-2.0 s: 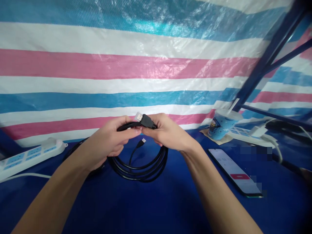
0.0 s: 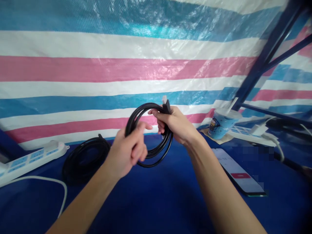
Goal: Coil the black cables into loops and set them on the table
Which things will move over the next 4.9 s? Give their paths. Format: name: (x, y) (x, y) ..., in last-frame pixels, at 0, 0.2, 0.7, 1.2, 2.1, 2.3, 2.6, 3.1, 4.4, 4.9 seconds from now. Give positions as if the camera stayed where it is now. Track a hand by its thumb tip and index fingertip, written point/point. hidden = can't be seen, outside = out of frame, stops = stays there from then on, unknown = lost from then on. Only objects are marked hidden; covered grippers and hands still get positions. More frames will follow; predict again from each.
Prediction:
black HDMI cable: (149, 134) (143, 139) (142, 126) (138, 139) (138, 128) (127, 130) (135, 144) (166, 145) (163, 143) (169, 144)
black HDMI cable: (86, 161) (86, 161) (86, 161) (86, 161) (86, 161) (86, 161) (86, 161) (86, 161) (79, 159) (59, 156)
left hand: (145, 123)/(151, 129) (131, 115)/(131, 135) (124, 112)/(128, 133) (136, 122)/(132, 132) (135, 117)/(130, 132) (121, 111)/(111, 130) (137, 131)/(131, 136) (106, 146)/(105, 145) (95, 172)/(97, 168) (80, 147)/(75, 157)
right hand: (153, 113)/(155, 116) (145, 122)/(148, 125) (148, 111)/(157, 121) (144, 127)/(148, 129) (145, 114)/(149, 116) (137, 118)/(136, 120) (138, 134)/(139, 136) (166, 134)/(167, 134) (161, 154)/(159, 153) (145, 175)/(140, 174)

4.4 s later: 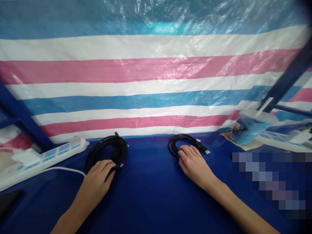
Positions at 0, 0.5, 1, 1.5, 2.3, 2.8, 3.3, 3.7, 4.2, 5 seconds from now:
black HDMI cable: (186, 146) (201, 147) stops
black HDMI cable: (106, 156) (96, 151) (140, 119) (111, 112) (210, 111) (192, 174) (175, 173) (154, 138) (154, 140) (145, 125)
left hand: (113, 169)/(115, 165) (103, 144)/(98, 153) (81, 66)/(79, 97) (63, 88)/(71, 116) (134, 118)/(135, 116) (151, 129)/(157, 128) (167, 130)/(168, 134) (124, 103)/(128, 110) (123, 93)/(106, 116) (96, 92)/(99, 117)
right hand: (179, 157)/(176, 155) (164, 177)/(158, 175) (141, 133)/(152, 108) (143, 137)/(135, 138) (294, 63)/(299, 54) (263, 82)/(252, 77) (191, 111)/(172, 117) (185, 93)/(176, 87) (189, 96)/(163, 109) (212, 91)/(176, 100)

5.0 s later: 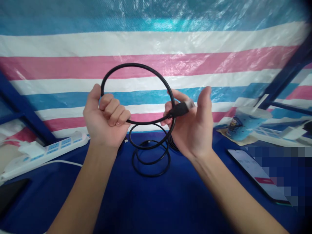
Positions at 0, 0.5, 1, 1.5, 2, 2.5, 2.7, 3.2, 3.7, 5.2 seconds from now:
black HDMI cable: (141, 116) (151, 132) (156, 129) (153, 118) (150, 138) (141, 115) (148, 118) (156, 120) (159, 132) (163, 127)
left hand: (97, 86)/(100, 109) (139, 91)/(141, 118) (142, 93)/(137, 104) (142, 106)/(141, 104) (151, 113)/(144, 119) (120, 101)/(115, 118) (130, 98)/(121, 109) (145, 102)/(128, 116) (158, 117)/(151, 122) (169, 123)/(169, 126)
right hand: (201, 84)/(170, 93) (161, 113)/(160, 113) (162, 112)/(159, 110) (162, 112)/(157, 103) (157, 119)/(153, 119) (162, 111)/(150, 102) (158, 113)/(158, 110) (164, 115)/(165, 114) (163, 112)/(163, 116) unknown

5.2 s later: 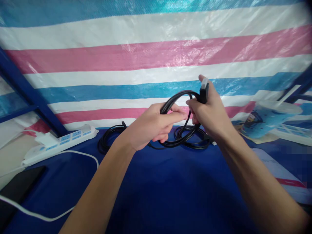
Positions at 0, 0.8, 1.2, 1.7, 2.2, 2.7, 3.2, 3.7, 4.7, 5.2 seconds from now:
black HDMI cable: (178, 118) (175, 143) (191, 88) (176, 95) (163, 118) (167, 111) (176, 104) (190, 112) (194, 134) (194, 133)
left hand: (186, 113)/(185, 117) (180, 121)/(177, 120) (153, 87)/(148, 94) (183, 124)/(183, 118) (160, 114)/(145, 119) (158, 103)/(148, 112) (160, 89)/(158, 114) (163, 87)/(174, 105) (184, 128)/(179, 125) (152, 135)/(153, 131)

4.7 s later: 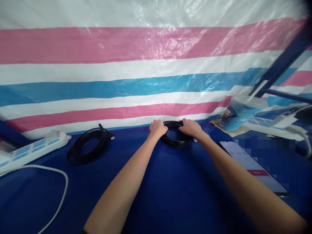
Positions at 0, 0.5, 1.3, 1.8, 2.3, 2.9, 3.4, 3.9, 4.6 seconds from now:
black HDMI cable: (90, 144) (90, 144) (59, 118) (101, 95) (138, 133) (150, 141) (144, 132) (142, 139) (162, 160)
left hand: (166, 126)/(162, 123) (129, 139)/(131, 133) (49, 108)/(49, 114) unknown
right hand: (178, 124)/(180, 122) (156, 147)/(153, 143) (139, 178)/(134, 182) (132, 122)/(158, 92) (149, 101)/(139, 93) (183, 58)/(169, 73) (220, 33)/(195, 43) (154, 74)/(150, 89) (142, 104)/(134, 100)

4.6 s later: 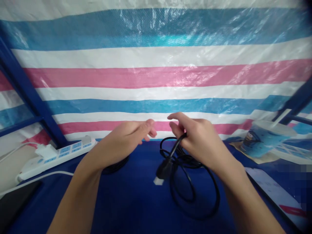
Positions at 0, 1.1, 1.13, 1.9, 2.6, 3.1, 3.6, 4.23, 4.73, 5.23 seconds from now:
black HDMI cable: (189, 175) (157, 139) (156, 141) (157, 143) (160, 140) (166, 139) (167, 146) (183, 161) (175, 159) (174, 161)
left hand: (157, 130)/(159, 139) (121, 96)/(115, 124) (121, 97)/(118, 125) (128, 106)/(136, 126) (143, 103)/(129, 127) (134, 105)/(145, 123) (162, 121)/(165, 129) (161, 141)/(166, 134) (166, 134)/(165, 119) (158, 160)/(165, 133)
right hand: (175, 126)/(168, 122) (164, 128)/(146, 132) (165, 128)/(144, 131) (150, 140)/(158, 141) (163, 128)/(160, 121) (184, 109)/(174, 129) (187, 114)/(168, 121) (191, 119)/(196, 127) (165, 143)/(164, 142) (170, 136)/(175, 136)

